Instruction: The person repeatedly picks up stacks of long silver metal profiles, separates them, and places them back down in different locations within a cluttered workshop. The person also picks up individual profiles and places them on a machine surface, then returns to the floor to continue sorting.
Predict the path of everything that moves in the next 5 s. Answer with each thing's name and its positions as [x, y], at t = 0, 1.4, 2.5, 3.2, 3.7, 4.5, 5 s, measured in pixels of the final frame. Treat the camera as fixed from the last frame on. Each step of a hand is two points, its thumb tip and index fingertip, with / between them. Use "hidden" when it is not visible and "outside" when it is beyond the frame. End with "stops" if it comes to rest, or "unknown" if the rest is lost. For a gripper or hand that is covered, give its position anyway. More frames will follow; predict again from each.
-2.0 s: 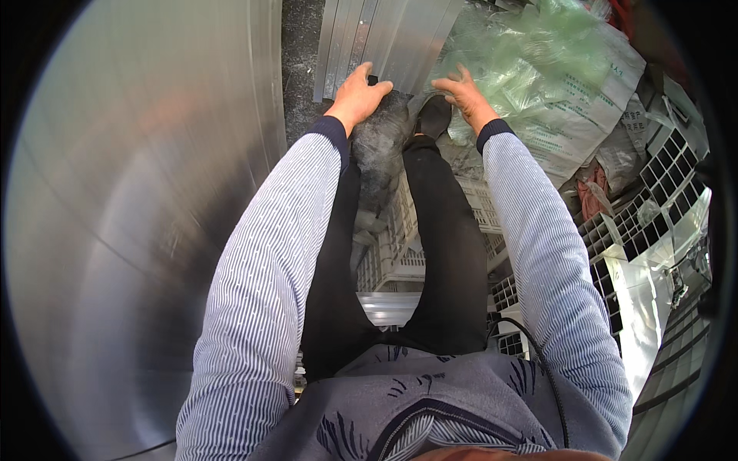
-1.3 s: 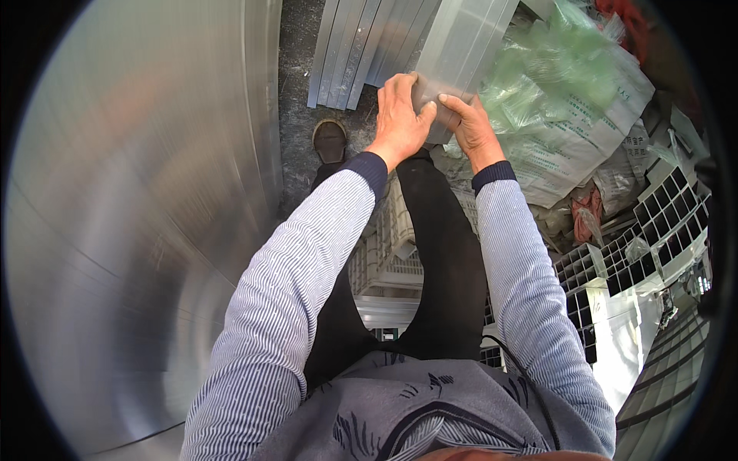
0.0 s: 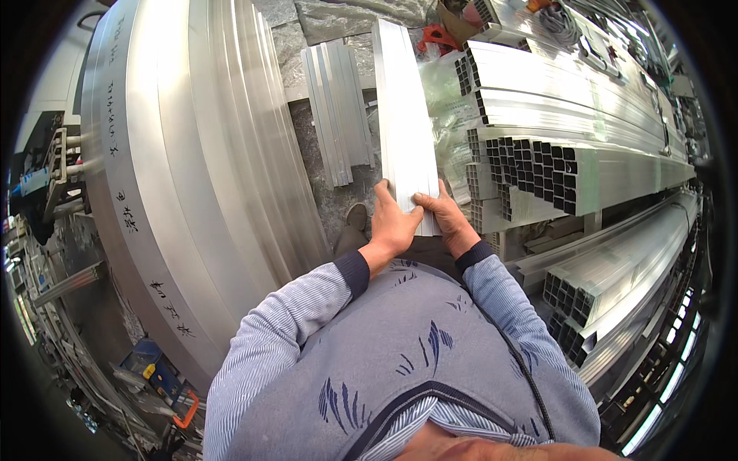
bundle of short silver metal profiles: [406, 124] [528, 434] [484, 410] [463, 370] [461, 359] [464, 362] [465, 380]
left hand: [420, 211]/[383, 184] [488, 415]/[517, 396] [436, 399]/[443, 381] [412, 367]/[423, 354] [405, 336]/[416, 326] [413, 318]/[424, 306] [382, 326]/[384, 315]
right hand: [415, 194]/[421, 178] [501, 414]/[502, 401] [440, 395]/[445, 385] [408, 366]/[428, 368] [417, 363]/[438, 364] [431, 359]/[449, 362] [427, 360]/[444, 357]

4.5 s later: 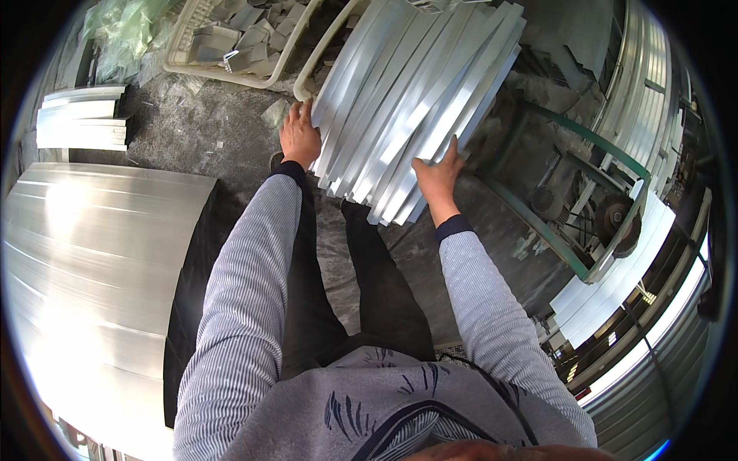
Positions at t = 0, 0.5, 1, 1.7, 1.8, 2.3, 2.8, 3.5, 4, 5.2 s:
bundle of short silver metal profiles: [409, 109] [384, 106] [255, 97] stops
bundle of long silver metal profiles: [81, 106] [81, 106] [81, 106] [81, 106] [81, 106] [81, 106] [81, 106] [81, 106] [100, 108] [95, 95]
left hand: [319, 130]/[312, 100] [287, 190]/[276, 173] [245, 216]/[234, 203] [149, 222]/[146, 212] [146, 222]/[145, 214] [115, 226]/[118, 222] [81, 190]/[88, 188] [106, 115]/[129, 108] [113, 116]/[133, 104] [97, 92]/[106, 95]
right hand: [417, 160]/[459, 139] [410, 168]/[436, 137] [407, 198]/[424, 170] [298, 104]/[300, 74] [258, 69]/[266, 43] [171, 24]/[185, 9] [69, 72]/[88, 48] [93, 80]/[108, 64] [89, 96]/[94, 92] [98, 85]/[105, 85]

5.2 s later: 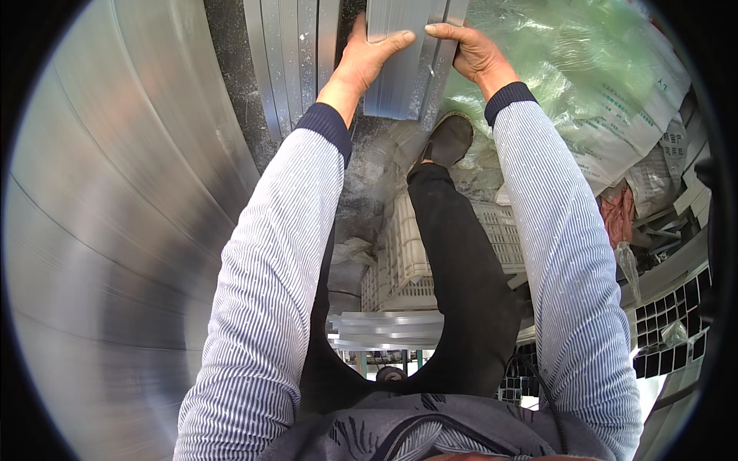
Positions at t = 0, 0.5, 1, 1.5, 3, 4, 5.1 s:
bundle of long silver metal profiles: [409, 46] hidden hidden hidden hidden hidden outside
left hand: [413, 39]/[390, 17] [514, 30]/outside [503, 278]/[427, 139] [502, 253]/[459, 150] [522, 243]/[473, 116] unknown
right hand: [432, 27]/[419, 18] [580, 92]/[539, 32] [542, 298]/[514, 222] [532, 264]/[494, 209] [478, 286]/[505, 206] outside outside

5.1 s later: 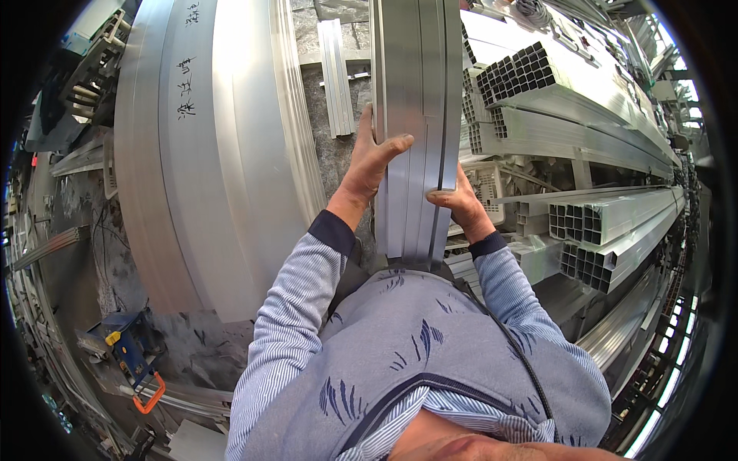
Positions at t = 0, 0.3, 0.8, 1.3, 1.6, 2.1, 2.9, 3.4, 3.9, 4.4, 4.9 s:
bundle of long silver metal profiles: [417, 115] [452, 171] [505, 254] [484, 340] [456, 335] [446, 324] [455, 300] [453, 295] stops
left hand: [411, 141]/[379, 108] [449, 203]/[426, 147] [506, 303]/[509, 267] [480, 372]/[485, 344] [448, 363]/[445, 341] [443, 345]/[436, 322] [453, 314]/[450, 287] [453, 308]/[449, 287] [456, 303]/[450, 294] [456, 303]/[447, 295] [455, 302]/[446, 289]
right hand: [432, 197]/[434, 147] [451, 251]/[464, 199] [469, 333]/[514, 304] [445, 386]/[468, 369] [422, 383]/[435, 367] [422, 365]/[428, 349] [451, 317]/[466, 320] [465, 303]/[477, 310] [463, 308]/[473, 310] [464, 298]/[468, 307] [478, 317]/[472, 312]

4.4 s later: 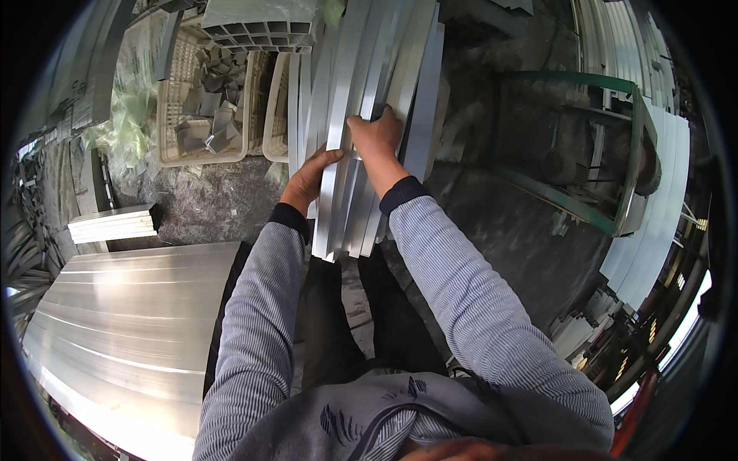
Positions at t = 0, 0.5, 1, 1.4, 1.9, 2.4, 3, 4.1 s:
bundle of long silver metal profiles: [360, 115] [345, 124] [366, 129] stops
small bunch of silver metal profiles: hidden [399, 72] [415, 140] [407, 154] [415, 154] [437, 172] [438, 213] [450, 358]
left hand: [342, 154]/[341, 145] [330, 164]/[324, 149] [348, 146]/[307, 120] [331, 156]/[300, 139] [321, 197]/[297, 177] [364, 234]/[348, 224] [429, 320]/[425, 296] [477, 379]/[477, 368]
right hand: [351, 121]/[385, 109] [382, 126]/[379, 121] [388, 256]/[398, 233] [385, 277]/[392, 250] [392, 256]/[407, 241] [421, 266]/[431, 246] [429, 309]/[438, 283] [479, 360]/[465, 344]

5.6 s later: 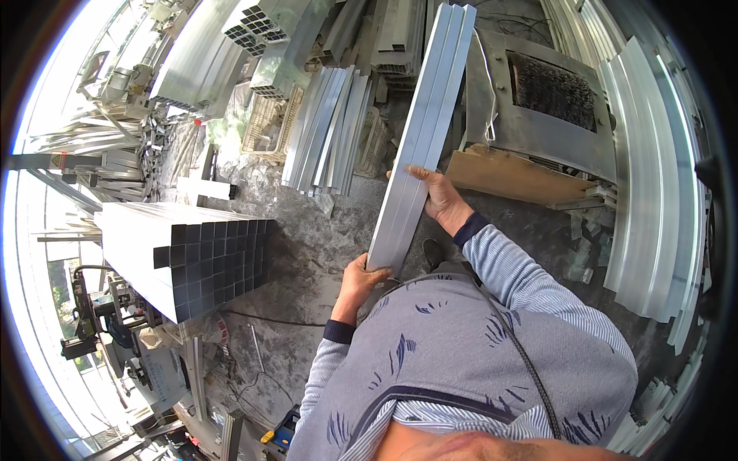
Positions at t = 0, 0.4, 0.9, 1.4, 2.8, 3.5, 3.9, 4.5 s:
small bunch of silver metal profiles: [424, 138] [440, 150] [518, 177] [444, 137] [444, 282] [423, 223] [539, 165] [532, 159]
left hand: [390, 271]/[384, 261] [417, 282]/[405, 276] [482, 307]/[463, 286] [474, 271]/[442, 261] [443, 328]/[417, 331] [458, 318]/[430, 314] [520, 274]/[500, 256] [525, 268]/[505, 256]
right hand: [410, 168]/[396, 166] [434, 190]/[414, 183] [501, 233]/[497, 220] [523, 231]/[513, 207] [585, 196]/[585, 200] [547, 220]/[543, 209] [514, 220]/[508, 203] [516, 193]/[512, 190]

